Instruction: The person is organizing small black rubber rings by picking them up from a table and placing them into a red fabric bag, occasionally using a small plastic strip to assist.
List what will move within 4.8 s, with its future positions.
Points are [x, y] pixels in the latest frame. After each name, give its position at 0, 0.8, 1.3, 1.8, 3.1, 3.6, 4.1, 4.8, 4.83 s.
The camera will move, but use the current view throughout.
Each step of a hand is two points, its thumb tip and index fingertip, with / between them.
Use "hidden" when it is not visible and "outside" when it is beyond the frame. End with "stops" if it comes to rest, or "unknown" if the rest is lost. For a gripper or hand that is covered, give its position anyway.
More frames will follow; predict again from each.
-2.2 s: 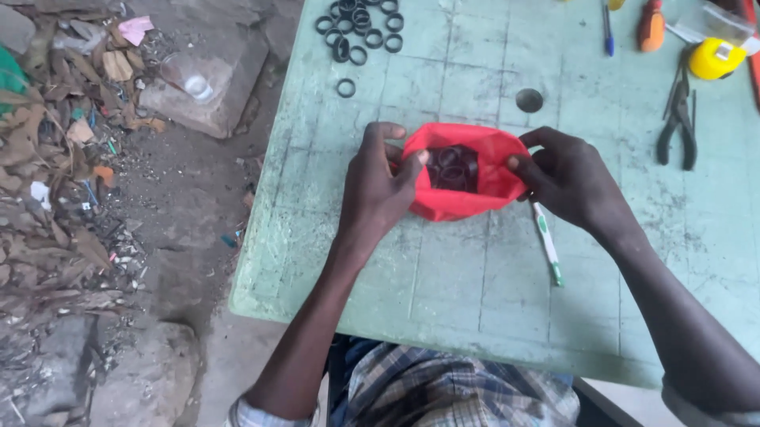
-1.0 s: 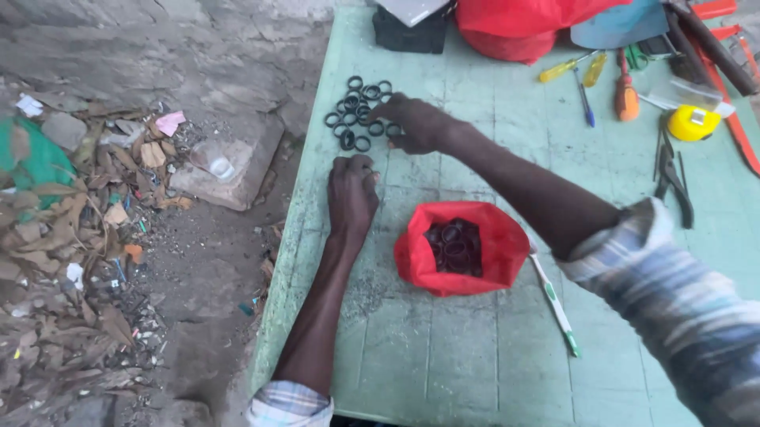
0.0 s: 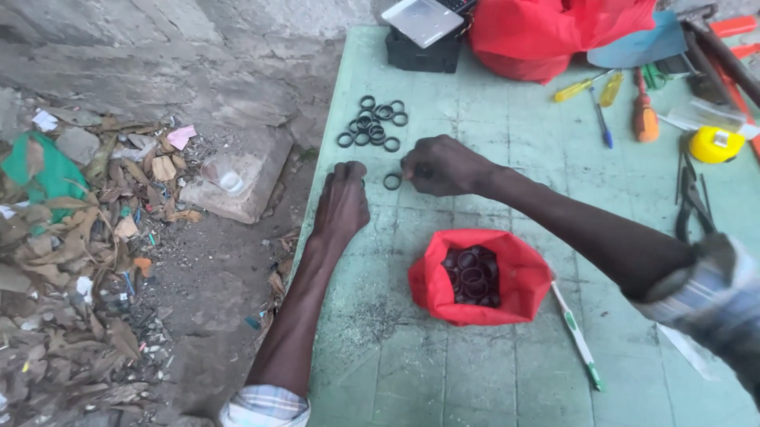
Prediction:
bunch of black rubber rings: [365, 122] [365, 122] [365, 122] [365, 122] [365, 122] [365, 122] [368, 120] [373, 187] [380, 194]
bunch of black rubber rings: [392, 111] [392, 111] [392, 111] [392, 111] [392, 111] [392, 111] [391, 117] [486, 253] [479, 265]
left hand: [363, 191]/[364, 174] [498, 296]/[506, 251] [349, 160]/[349, 130] [370, 149]/[368, 136] [457, 250]/[461, 231] [385, 141]/[378, 96] [374, 134]/[373, 120] [387, 196]/[380, 155] [396, 206]/[390, 163]
right hand: [412, 181]/[406, 173] [448, 173]/[441, 161] [392, 146]/[379, 143] [405, 158]/[405, 152] [603, 256]/[602, 251] [431, 138]/[425, 109] [392, 128]/[385, 113] [498, 262]/[479, 234] [496, 270]/[476, 242]

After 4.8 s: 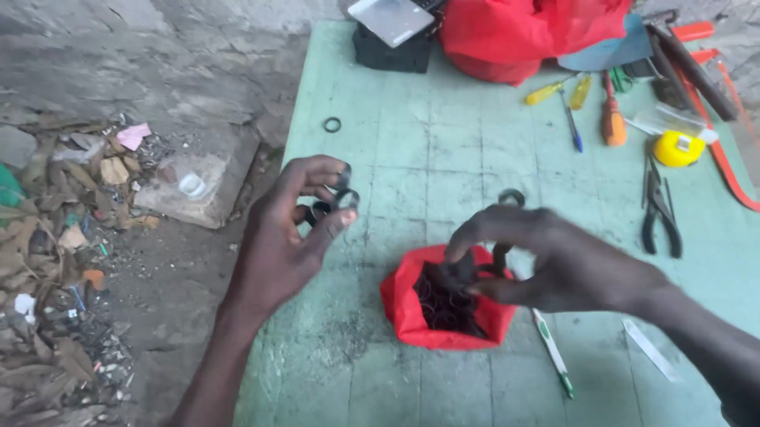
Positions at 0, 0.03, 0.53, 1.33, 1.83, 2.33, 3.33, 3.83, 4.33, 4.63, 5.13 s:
small red fabric bag: [445, 301] [445, 301] [445, 301] [445, 301] [452, 305] [476, 325] [493, 316] [509, 361] [510, 328] [541, 327] [476, 287]
black rubber ring: [332, 125] [332, 125] [332, 125] [448, 227] hidden hidden hidden hidden hidden hidden hidden
left hand: [350, 211]/[341, 166] [360, 223]/[351, 176] [405, 243]/[412, 221] [445, 232]/[454, 217] [393, 293]/[384, 292] [401, 323]/[390, 298] [478, 326]/[479, 302] [467, 344]/[447, 297] [477, 295]/[477, 281] [492, 279]/[496, 267] [459, 320]/[468, 276]
right hand: [469, 282]/[449, 254] [468, 289]/[446, 262] [640, 315]/[636, 295] [713, 410]/[704, 401] [508, 287]/[506, 289] [548, 325]/[540, 320] [505, 322]/[508, 305] [547, 332]/[566, 331] [528, 302]/[539, 317] [564, 298]/[579, 313] [502, 290]/[495, 269]

